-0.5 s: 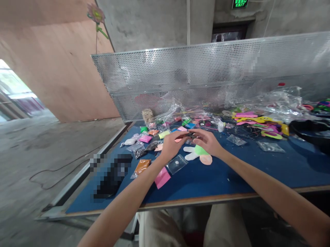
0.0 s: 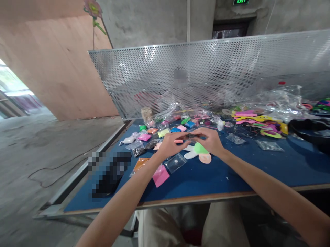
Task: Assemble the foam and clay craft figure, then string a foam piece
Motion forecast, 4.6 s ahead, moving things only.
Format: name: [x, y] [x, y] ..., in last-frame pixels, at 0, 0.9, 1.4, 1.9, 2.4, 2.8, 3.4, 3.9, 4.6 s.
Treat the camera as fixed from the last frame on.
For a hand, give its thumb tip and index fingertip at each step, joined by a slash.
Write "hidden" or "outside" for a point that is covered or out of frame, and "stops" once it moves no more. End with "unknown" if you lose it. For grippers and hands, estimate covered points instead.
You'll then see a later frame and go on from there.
left hand: [190, 142]/[191, 134] [188, 141]/[193, 137] [191, 141]/[190, 142] [191, 140]/[190, 148] [192, 140]/[192, 146] [191, 142]/[192, 147] [193, 140]/[194, 143] [194, 146]/[196, 146] [194, 145]/[195, 143]
right hand: [192, 138]/[191, 135] [193, 142]/[188, 133] [190, 146]/[185, 134] [190, 146]/[185, 136] [191, 148]/[186, 137] [192, 148]/[187, 138] [190, 146]/[186, 135] [191, 149]/[188, 138] [194, 140]/[191, 141]

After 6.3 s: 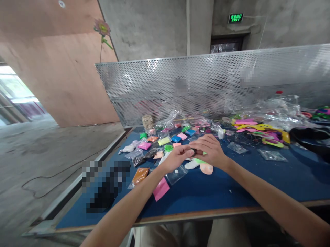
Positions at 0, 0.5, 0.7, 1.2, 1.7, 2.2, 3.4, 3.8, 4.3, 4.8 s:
lump of black clay: [193, 151] [190, 151] [190, 150] [188, 154] [186, 156] [188, 148] [180, 150] [183, 150] [182, 143] [194, 150]
left hand: [195, 152]/[197, 154] [196, 154]/[197, 153] [194, 151]/[195, 153] [196, 160]/[196, 151] [196, 160]/[194, 160] [189, 150]/[194, 149] [187, 148]/[186, 154] [190, 148]/[191, 149] [188, 143]/[190, 139] [193, 147]/[197, 147]
right hand: [192, 156]/[189, 147] [191, 156]/[187, 147] [194, 157]/[189, 146] [194, 154]/[188, 150] [195, 156]/[192, 158] [208, 144]/[201, 141] [205, 147]/[202, 147] [206, 145]/[203, 144] [206, 146]/[202, 145] [202, 151]/[199, 150]

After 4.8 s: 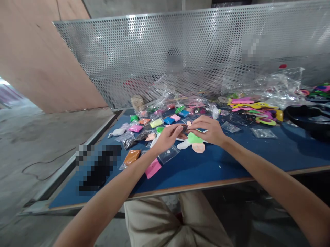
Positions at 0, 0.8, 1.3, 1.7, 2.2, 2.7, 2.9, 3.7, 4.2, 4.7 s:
lump of black clay: [184, 130] [180, 131] [175, 135] [174, 135] [174, 135] [174, 135] [174, 135] [174, 137] stops
tiny black clay eye: hidden [198, 118] [196, 124] [194, 127] [193, 128] [193, 127] [194, 126] [201, 142] stops
left hand: [182, 127]/[187, 127] [178, 131]/[185, 129] [179, 136]/[184, 135] [179, 136]/[184, 136] [179, 136]/[184, 137] [179, 136]/[184, 137] [180, 136]/[184, 136] [179, 137]/[183, 138] stops
right hand: [192, 131]/[189, 131] [202, 119]/[198, 118] [198, 125]/[196, 125] [197, 128]/[193, 127] [196, 130]/[194, 129] [197, 129]/[193, 128] [198, 127]/[193, 125] [205, 143]/[203, 142] [205, 146]/[201, 146] [206, 146]/[201, 145]

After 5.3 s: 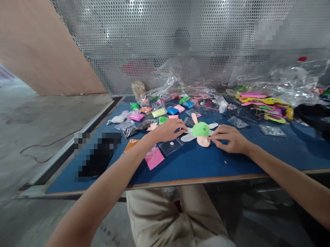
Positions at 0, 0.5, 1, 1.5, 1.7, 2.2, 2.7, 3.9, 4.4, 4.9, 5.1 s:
lump of black clay: [178, 130] [179, 129] [179, 129] [180, 125] [183, 123] [186, 127] [190, 126] [177, 124] [183, 120] [188, 126] [190, 128]
left hand: [185, 131]/[188, 133] [185, 131]/[189, 133] [185, 130]/[188, 133] [185, 126]/[190, 125] [189, 124]/[192, 122] [195, 135]/[198, 124] [196, 131]/[197, 130] [186, 125]/[184, 128] [185, 124]/[189, 120] [191, 130]/[191, 126] [193, 132]/[193, 128]
right hand: [214, 141]/[208, 140] [214, 142]/[206, 140] [215, 143]/[206, 140] [216, 139]/[207, 136] [216, 130]/[209, 128] [197, 131]/[190, 126] [199, 130]/[195, 126] [210, 117]/[205, 114] [207, 120]/[202, 117] [201, 127]/[197, 127] [198, 129]/[195, 129]

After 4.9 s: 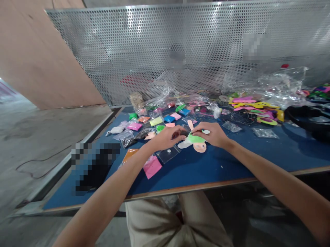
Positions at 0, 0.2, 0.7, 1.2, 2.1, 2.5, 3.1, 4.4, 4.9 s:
lump of black clay: [183, 133] [185, 136] [183, 138] [174, 132] [173, 133] [172, 133] [173, 132] [185, 134] [187, 135]
tiny black clay eye: hidden hidden hidden [195, 124] [198, 130] [196, 135] [200, 139] [191, 133] [191, 135]
left hand: [186, 138]/[187, 133] [188, 140]/[188, 135] [188, 139]/[187, 142] [180, 134]/[184, 131] [180, 134]/[183, 132] [180, 134]/[183, 132] [180, 134]/[183, 132] [190, 137]/[189, 136] [191, 136]/[191, 139]
right hand: [195, 134]/[192, 134] [193, 136]/[190, 136] [193, 139]/[190, 139] [201, 127]/[193, 125] [200, 131]/[197, 131] [201, 136]/[196, 137] [200, 140]/[199, 140] [195, 135]/[191, 135] [195, 139]/[190, 137]

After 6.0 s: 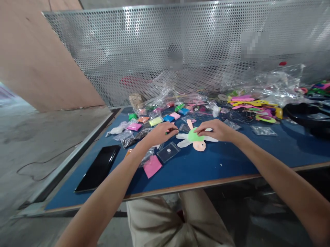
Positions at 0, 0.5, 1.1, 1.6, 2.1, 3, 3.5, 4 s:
tiny black clay eye: [197, 133] [198, 136] [196, 140] [195, 143] [195, 144] stops
right hand: [200, 135]/[194, 134] [200, 136]/[197, 137] [198, 141]/[195, 141] [198, 145]/[196, 147] [198, 145]/[196, 147] [197, 140]/[195, 142] [203, 148]/[196, 144] [203, 145]/[196, 143]

